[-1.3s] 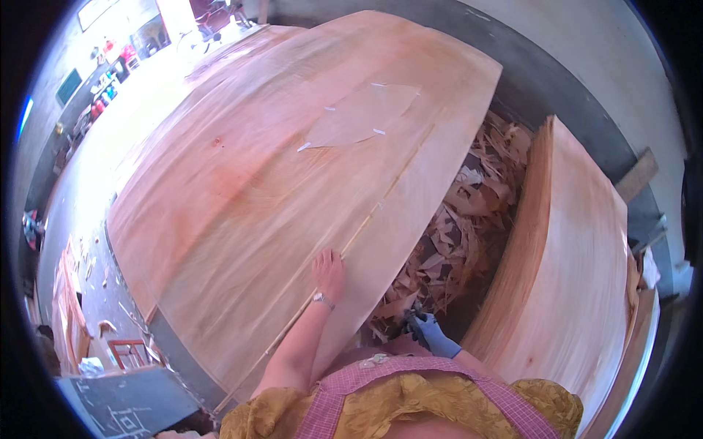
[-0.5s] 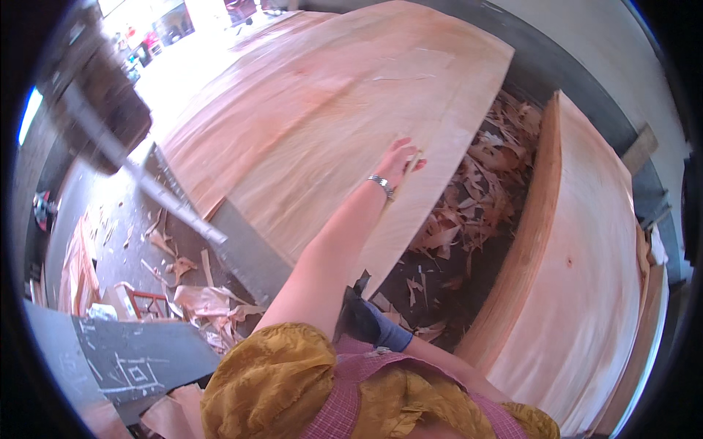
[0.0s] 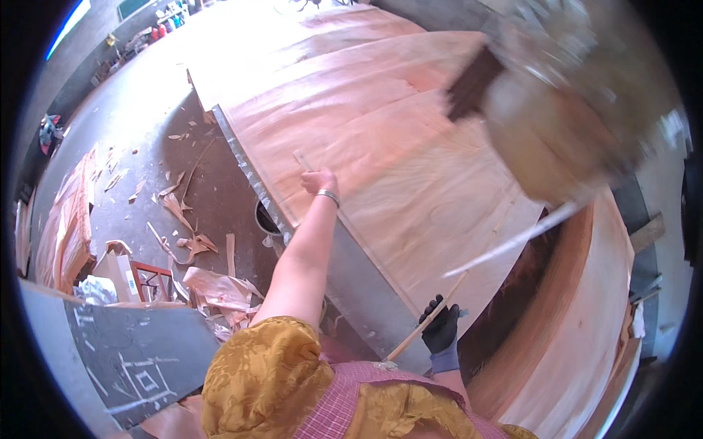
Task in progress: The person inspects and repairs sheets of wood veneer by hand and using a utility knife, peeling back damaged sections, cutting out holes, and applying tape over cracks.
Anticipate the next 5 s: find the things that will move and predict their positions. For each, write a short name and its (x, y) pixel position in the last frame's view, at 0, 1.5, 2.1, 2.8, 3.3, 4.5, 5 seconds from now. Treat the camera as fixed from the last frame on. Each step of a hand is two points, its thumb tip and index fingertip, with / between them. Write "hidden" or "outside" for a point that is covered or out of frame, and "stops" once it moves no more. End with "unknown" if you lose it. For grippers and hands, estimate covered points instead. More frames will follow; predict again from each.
utility knife: (460, 314) (396, 340) (448, 317) outside outside outside outside
large veneer sheet with taped patch: (423, 187) (514, 235) (530, 232) (569, 355) (583, 374) (593, 390) (586, 375)
left hand: (321, 170)/(309, 175) (495, 336)/(495, 331) (516, 318)/(518, 307) (475, 346)/(461, 332) (472, 358)/(471, 357) (511, 407)/(510, 410) (500, 416)/(499, 417)
right hand: (459, 306)/(441, 297) (393, 340)/(399, 337) (442, 310)/(445, 306) outside outside outside outside

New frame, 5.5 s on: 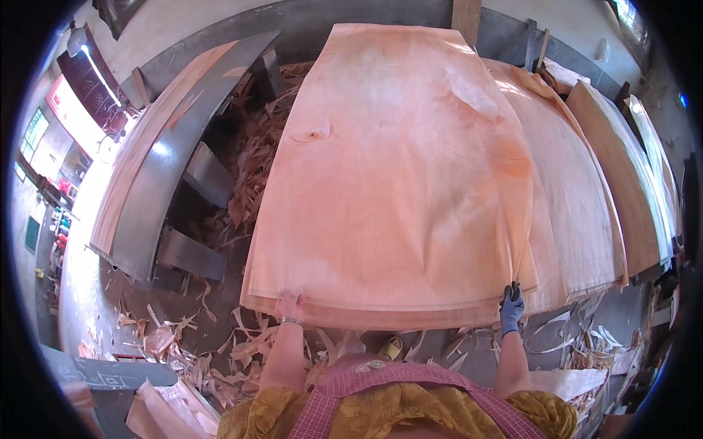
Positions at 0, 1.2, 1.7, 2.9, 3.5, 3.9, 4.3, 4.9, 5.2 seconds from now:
long thin bamboo stick: hidden hidden hidden (509, 324) (547, 291) (570, 188) (483, 141) (283, 108) (246, 98)
utility knife: (515, 286) (509, 306) (509, 310) (510, 336) (546, 348) (528, 305) (496, 246) (300, 143) (259, 148)
large veneer sheet with taped patch: (395, 165) (370, 236) (372, 242) (423, 206) (411, 128) stops
left hand: (283, 289)/(284, 292) (265, 297)/(264, 303) (261, 299)/(260, 302) (395, 306)/(389, 276) (399, 303)/(388, 270) (405, 300)/(394, 275) (364, 320)/(357, 298) (207, 359)/(199, 352) (186, 380)/(183, 378)
right hand: (506, 288)/(511, 285) (504, 306)/(512, 297) (502, 311)/(510, 301) (503, 335)/(508, 338) (543, 345)/(546, 347) (573, 306)/(576, 307) (483, 245)/(482, 253) (288, 145)/(289, 154) (246, 154)/(251, 160)

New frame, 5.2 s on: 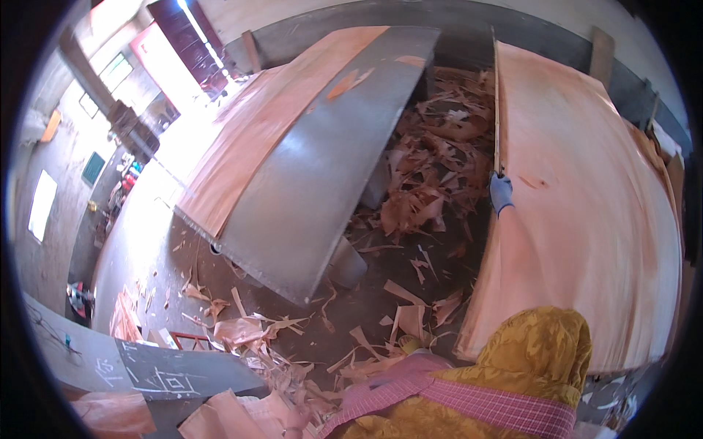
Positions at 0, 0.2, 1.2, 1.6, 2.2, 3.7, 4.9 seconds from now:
long thin bamboo stick: (498, 110) (433, 91) (214, 178) (208, 161) (200, 146) (172, 207) (256, 253)
utility knife: (502, 172) (451, 171) (226, 202) (235, 193) (208, 160) (210, 200) (269, 277)
large plain veneer sheet: (269, 115) (269, 115) (269, 115) (227, 156) (218, 152) (196, 159) (248, 159)
left hand: (315, 414)/(307, 408) (299, 383)/(291, 375) (191, 245)/(190, 252) (186, 220)/(186, 225) (189, 205)/(190, 208) (162, 217)/(174, 218) (204, 212)/(205, 217)
right hand: (485, 174)/(485, 181) (436, 173)/(439, 180) (218, 208)/(236, 199) (231, 196)/(241, 195) (203, 165)/(212, 158) (209, 205)/(208, 209) (265, 275)/(269, 283)

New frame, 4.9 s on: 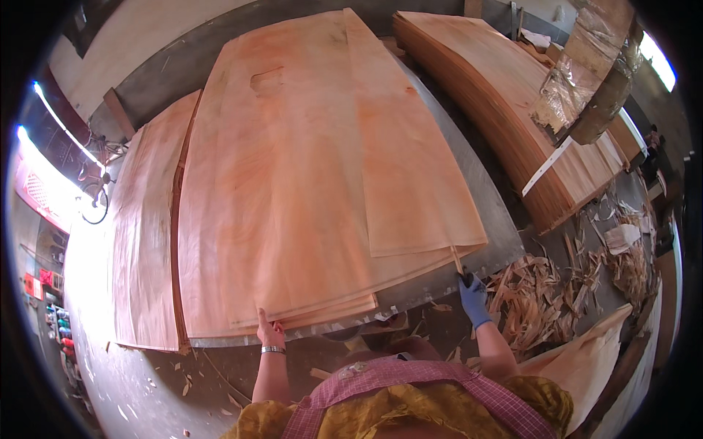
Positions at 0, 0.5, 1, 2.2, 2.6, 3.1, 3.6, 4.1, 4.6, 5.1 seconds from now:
long thin bamboo stick: (457, 259) (522, 247) (519, 266) (486, 267) stops
utility knife: (467, 274) (528, 270) (523, 283) hidden (568, 143) (571, 158) (547, 173) (506, 106) (482, 112) (465, 112)
large plain veneer sheet: (319, 176) (350, 169) (355, 175) (343, 129) stops
white perforated tape strip: (546, 167) (546, 167) (546, 167) (520, 108) (576, 142) (585, 131) (519, 150) (486, 160) (461, 112) (447, 89)
left hand: (259, 309)/(266, 314) (259, 303)/(266, 309) (257, 306)/(265, 310) (535, 152)/(525, 154) (513, 198)/(504, 184) (572, 128)/(550, 109) (460, 121)/(459, 119) (432, 100)/(427, 101) (417, 82)/(408, 79) (418, 80)/(400, 79)
right hand: (463, 277)/(469, 279) (522, 269)/(527, 272) (516, 282)/(518, 283) (538, 133)/(528, 127) (569, 168)/(559, 167) (572, 162)/(570, 157) (555, 182)/(543, 170) (516, 112)/(508, 106) (488, 113)/(486, 111) (445, 174)/(442, 174)

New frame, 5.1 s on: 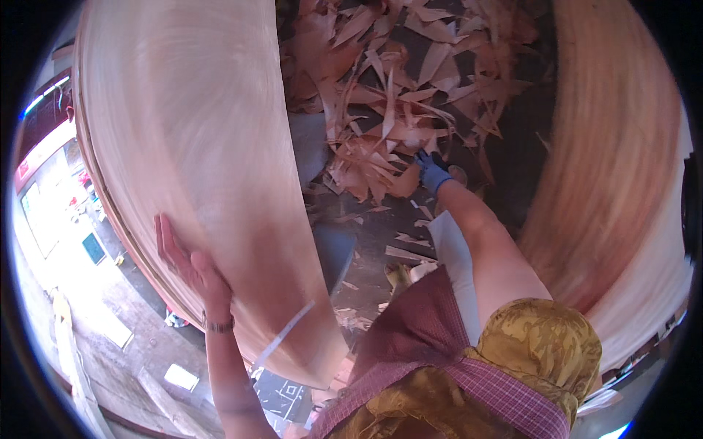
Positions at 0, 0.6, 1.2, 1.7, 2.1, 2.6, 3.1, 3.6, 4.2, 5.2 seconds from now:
utility knife: (483, 205) (463, 123) (483, 156) (492, 175) (383, 167) (151, 175) (144, 204) (190, 241) (257, 269) (237, 262)
white perforated tape strip: (283, 334) (265, 355) (291, 305) (265, 321) (255, 361) (280, 375) (271, 346) (377, 336) (393, 365) (396, 324)
curled veneer scrap: hidden hidden (437, 167) (436, 163) hidden (134, 187) (163, 245) (193, 235) (176, 236) (164, 246)
left hand: (196, 253)/(162, 220) (222, 238)/(176, 214) (201, 269)/(164, 244) (210, 270)/(170, 241) (234, 247)/(185, 219) (157, 245)/(166, 236) (187, 289)/(197, 282) (258, 293)/(270, 295) (251, 305)/(242, 309) (238, 282)/(239, 310)
right hand: (423, 177)/(422, 168) (473, 149)/(471, 144) (438, 183)/(437, 182) (474, 164)/(470, 158) unknown

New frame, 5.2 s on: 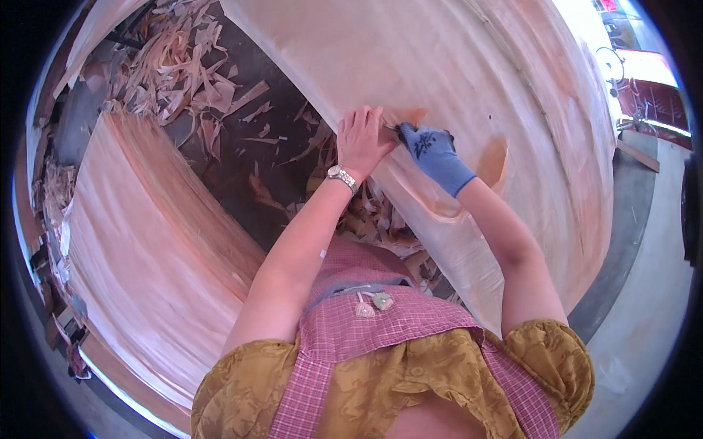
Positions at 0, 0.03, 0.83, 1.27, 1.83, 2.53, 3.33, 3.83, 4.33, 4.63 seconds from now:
utility knife: (398, 131) (399, 133) (398, 221) (427, 165) (436, 174) (359, 203) (405, 249) (441, 153) (429, 159) (443, 179)
white perforated tape strip: (323, 254) (323, 254) (316, 250) (313, 240) (305, 257) (314, 237) (374, 257) (411, 142) (410, 153) (416, 175)
curled veneer scrap: (439, 203) (439, 203) (436, 216) (389, 244) hidden hidden hidden hidden hidden hidden
left hand: (392, 142)/(383, 110) (391, 142)/(382, 110) (391, 138)/(385, 96) (392, 141)/(409, 116) (342, 146)/(345, 110) (398, 135)/(395, 115) (395, 155)/(399, 143) (397, 160)/(397, 146) (393, 161)/(401, 137) (393, 160)/(402, 137)
right hand: (413, 141)/(411, 132) (415, 146)/(414, 137) (393, 231)/(400, 213) (417, 172)/(419, 162) (427, 170)/(420, 168) (357, 215)/(351, 201) (395, 271)/(399, 263) (426, 160)/(414, 161) (423, 170)/(426, 173) (427, 190)/(420, 192)

